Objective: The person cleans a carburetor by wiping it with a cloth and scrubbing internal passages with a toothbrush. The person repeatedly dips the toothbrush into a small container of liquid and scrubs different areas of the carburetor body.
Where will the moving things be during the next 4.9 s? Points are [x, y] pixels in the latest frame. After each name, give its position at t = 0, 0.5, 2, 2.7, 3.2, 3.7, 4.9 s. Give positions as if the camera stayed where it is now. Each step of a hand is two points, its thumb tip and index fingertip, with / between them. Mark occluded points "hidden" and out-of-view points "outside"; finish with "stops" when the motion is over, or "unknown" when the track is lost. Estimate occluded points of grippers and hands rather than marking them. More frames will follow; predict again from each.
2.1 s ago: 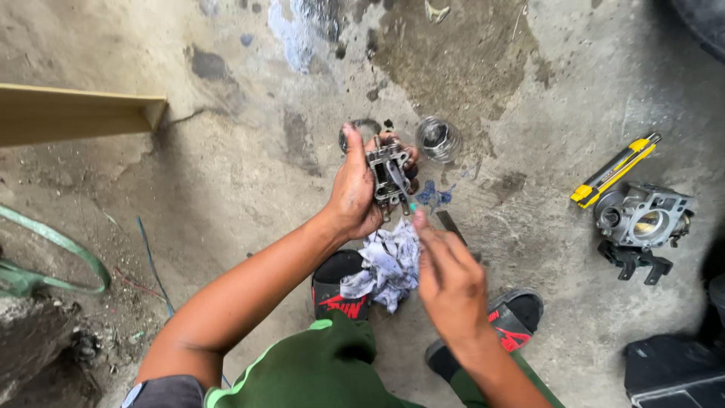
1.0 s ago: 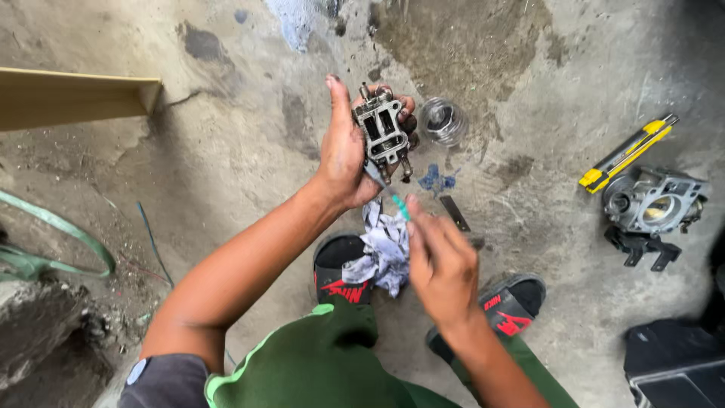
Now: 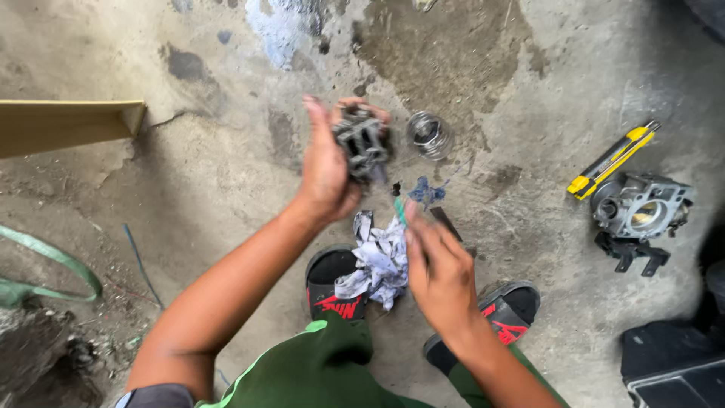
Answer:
small metal carburetor body: [362, 144] [360, 156] [358, 191] [360, 195] [370, 210] [370, 200] [355, 181]
teal-handled toothbrush: [398, 206] [440, 163] [417, 221] [411, 231] [416, 217] [419, 212] [401, 223]
small clear container: [429, 134] [416, 149] [396, 186] stops
left hand: [304, 98]/[366, 107] [311, 107]/[367, 123] [334, 120]/[373, 173] [364, 127]/[385, 183] [373, 136]/[389, 199] [375, 132]/[390, 185] [348, 116]/[372, 163]
right hand: [413, 229]/[412, 204] [470, 168]/[457, 165] [452, 227]/[442, 214] [449, 225]/[439, 215] [447, 219]/[435, 211] [446, 217]/[441, 208] [433, 225]/[427, 217]

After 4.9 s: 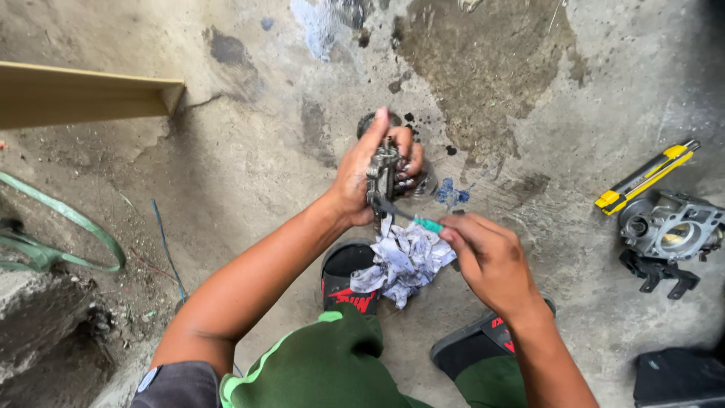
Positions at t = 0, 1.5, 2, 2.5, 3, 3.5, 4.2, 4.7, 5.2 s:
small metal carburetor body: [382, 176] [352, 177] [363, 173] [401, 154] [389, 144] [396, 149] [376, 140] [392, 137] [364, 134]
teal-handled toothbrush: [423, 222] [441, 224] [464, 200] [454, 205] [406, 184] [424, 175] [440, 203] [413, 195] [405, 184]
left hand: [380, 111]/[400, 160] [372, 99]/[363, 165] [379, 103]/[378, 161] [383, 117]/[424, 134] [359, 101]/[404, 109] [362, 103]/[406, 113] [343, 95]/[391, 103] [377, 131]/[400, 128] [353, 113]/[373, 118]
right hand: [456, 226]/[450, 218] [452, 229]/[449, 223] [486, 212]/[478, 210] [474, 219]/[470, 211] [421, 210]/[415, 209] [430, 204]/[423, 205] [459, 240]/[460, 209] [429, 250]/[423, 214] [421, 234]/[412, 192]

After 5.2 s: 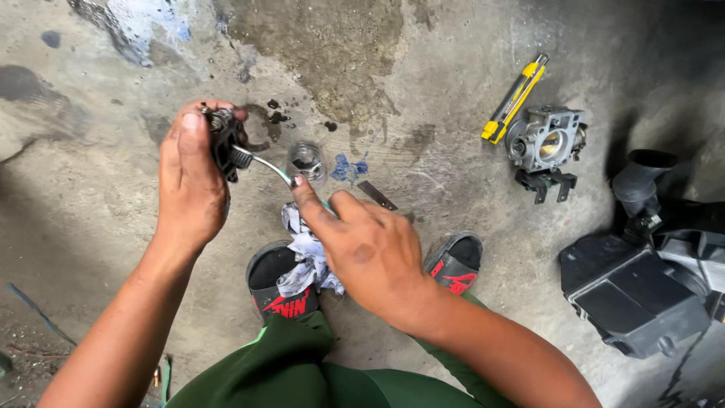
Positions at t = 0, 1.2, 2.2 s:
small metal carburetor body: [223, 138] [280, 168] [280, 183]
teal-handled toothbrush: [285, 178] [347, 174] [344, 193]
left hand: [192, 121]/[232, 117] [230, 120]/[301, 130] [235, 150]/[316, 173]
right hand: [321, 223]/[295, 185] [352, 183]/[351, 188] [367, 192]/[373, 194]

